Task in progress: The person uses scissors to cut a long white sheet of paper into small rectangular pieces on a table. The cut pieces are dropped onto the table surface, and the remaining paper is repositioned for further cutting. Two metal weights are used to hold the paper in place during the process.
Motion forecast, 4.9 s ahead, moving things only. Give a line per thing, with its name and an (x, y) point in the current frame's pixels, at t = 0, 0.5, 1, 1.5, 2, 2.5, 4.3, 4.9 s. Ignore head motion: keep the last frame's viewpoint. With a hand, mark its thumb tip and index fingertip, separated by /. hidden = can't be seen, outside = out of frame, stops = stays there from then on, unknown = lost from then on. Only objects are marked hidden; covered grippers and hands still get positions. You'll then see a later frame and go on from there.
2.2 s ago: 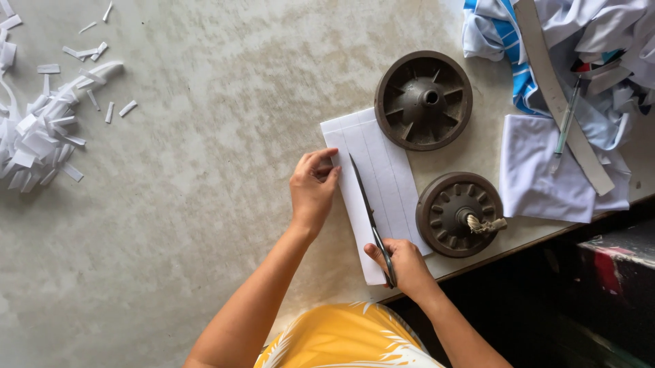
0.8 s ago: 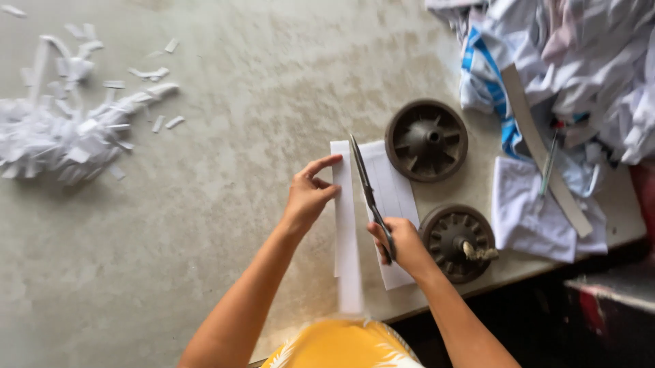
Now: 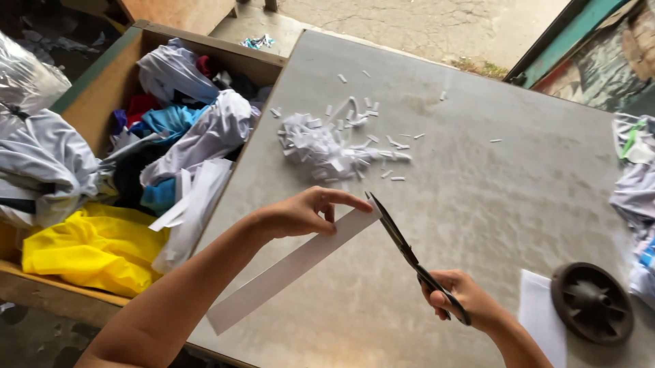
black tailor scissors: (411, 259) (367, 215) (376, 147) (389, 225) (353, 273) (339, 263) (389, 318) outside
long white paper strip: (294, 267) (268, 218) (313, 220) (307, 160) (337, 151) (316, 152) (197, 205) hidden
left hand: (329, 231)/(371, 213) (297, 187)/(329, 173) (318, 207)/(324, 188) (273, 218)/(291, 196) (271, 233)/(312, 196) (264, 242)/(298, 194) (180, 239)/(192, 228) (444, 359)/(443, 352)
right hand: (429, 295)/(437, 304) (370, 238)/(393, 248) (350, 183)/(359, 185) (397, 258)/(387, 251) (383, 315)/(385, 314) (374, 306)/(367, 303) (396, 346)/(402, 361) outside

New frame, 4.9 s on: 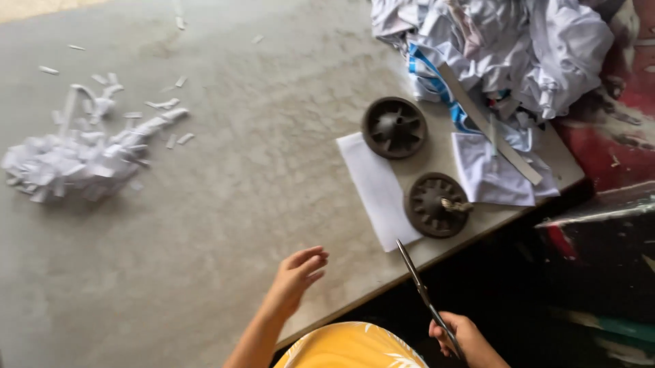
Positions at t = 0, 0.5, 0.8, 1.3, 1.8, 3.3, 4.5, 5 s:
black tailor scissors: (423, 291) (432, 287) (420, 278) (413, 275) (409, 274) (405, 268) (403, 255) (399, 244)
left hand: (319, 258)/(323, 250) (385, 236)/(361, 217) (389, 245)/(389, 240) (389, 246)/(390, 238) (389, 245)/(389, 237) (389, 245)/(389, 237) (377, 232)/(378, 226) (379, 231)/(379, 226)
right hand: (432, 330)/(433, 333) (472, 311)/(448, 335) (443, 295)/(428, 313) (429, 294)/(424, 311) (419, 295)/(426, 311) (415, 292)/(421, 309) (407, 275)/(420, 295) (400, 261)/(414, 280)

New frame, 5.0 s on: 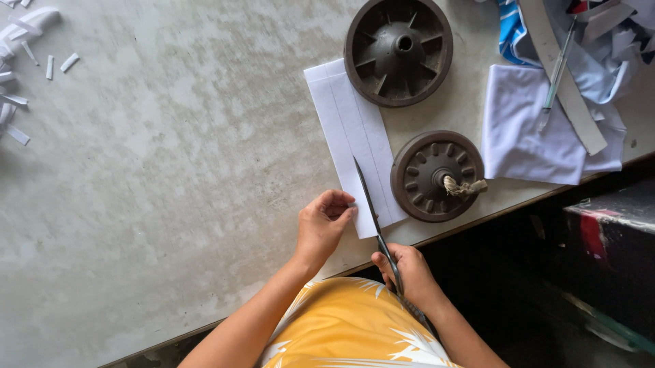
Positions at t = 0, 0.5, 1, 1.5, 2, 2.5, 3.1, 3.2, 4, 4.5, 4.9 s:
black tailor scissors: (377, 227) (374, 217) (369, 204) (369, 199) (363, 182) (362, 178) (360, 166) (359, 165) (359, 157) (353, 144) (352, 137)
lined white paper sheet: (356, 145) (358, 146) (362, 144) (366, 144) (365, 144) (365, 143) (368, 142) (368, 140) stops
left hand: (352, 210)/(353, 204) (341, 184)/(343, 168) (342, 184)/(342, 163) (333, 155)/(334, 133) (334, 155)/(333, 132) (324, 133)/(322, 107) (327, 133)/(324, 106) (327, 132)/(324, 106) (319, 109)/(316, 85) stops
right hand: (371, 253)/(387, 271) (369, 246)/(388, 267) (364, 233)/(379, 252) (363, 230)/(382, 251) (358, 210)/(379, 229) (358, 205)/(375, 227) (353, 192)/(372, 213) (354, 190)/(371, 213) (352, 182)/(370, 206) (345, 164)/(366, 188) (343, 158)/(363, 183)

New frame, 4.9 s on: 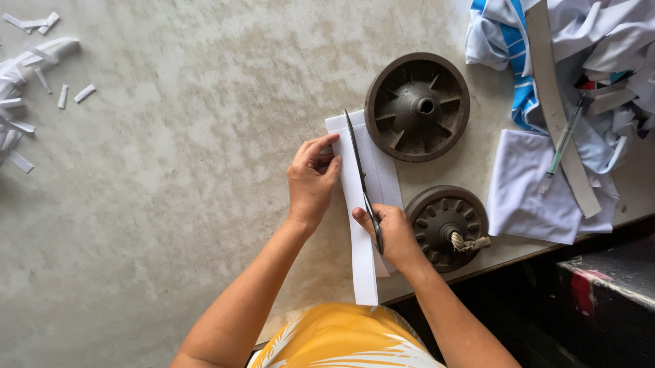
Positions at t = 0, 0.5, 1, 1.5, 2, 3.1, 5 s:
black tailor scissors: (363, 186) (326, 235) (95, 322) outside (27, 193) outside hidden
lined white paper sheet: (381, 189) (367, 160) stops
long white paper strip: (354, 206) (187, 313) outside outside outside outside outside
left hand: (337, 159)/(336, 134) (168, 267)/(192, 230) outside outside outside outside outside
right hand: (354, 207)/(372, 232) (351, 293)/(364, 274) outside/(191, 334) outside/(73, 286) (47, 232)/(94, 224) outside unknown

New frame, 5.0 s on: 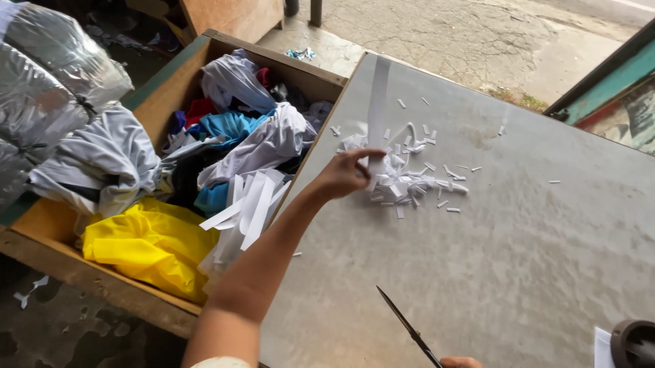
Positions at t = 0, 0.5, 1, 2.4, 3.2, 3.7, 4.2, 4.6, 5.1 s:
black tailor scissors: hidden hidden (428, 348) outside (628, 325) outside outside outside outside
lined white paper sheet: (603, 349) hidden hidden outside outside outside outside stops
long white paper strip: (377, 114) (275, 129) (256, 205) hidden hidden hidden hidden hidden hidden
round metal weight with hollow hub: (635, 346) (635, 346) (635, 346) (635, 346) (639, 360) outside outside stops
left hand: (366, 182)/(385, 153) (263, 185)/(272, 173) (233, 224)/(236, 218) outside outside/(600, 366) outside/(593, 366) outside outside outside

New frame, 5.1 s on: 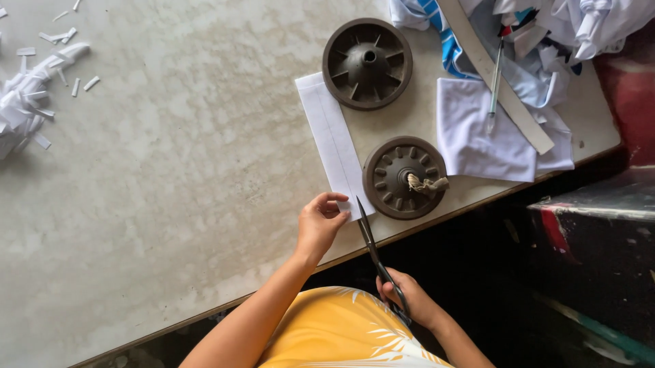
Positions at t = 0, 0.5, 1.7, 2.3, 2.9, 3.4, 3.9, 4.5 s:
black tailor scissors: (372, 250) (372, 249) (373, 253) (373, 252) (372, 249) (371, 243) (370, 237) (367, 230)
left hand: (347, 214)/(348, 202) (347, 214)/(350, 198) (349, 214)/(348, 199) (349, 214)/(348, 198) (349, 214)/(349, 199) (349, 214)/(349, 199) (336, 194)/(336, 179) (335, 193)/(336, 178)
right hand: (388, 284)/(383, 293) (390, 279)/(380, 292) (378, 280)/(385, 295) (376, 283)/(385, 297) (372, 279)/(386, 295) (369, 270)/(385, 287) (367, 265)/(384, 282) (363, 254)/(378, 271)

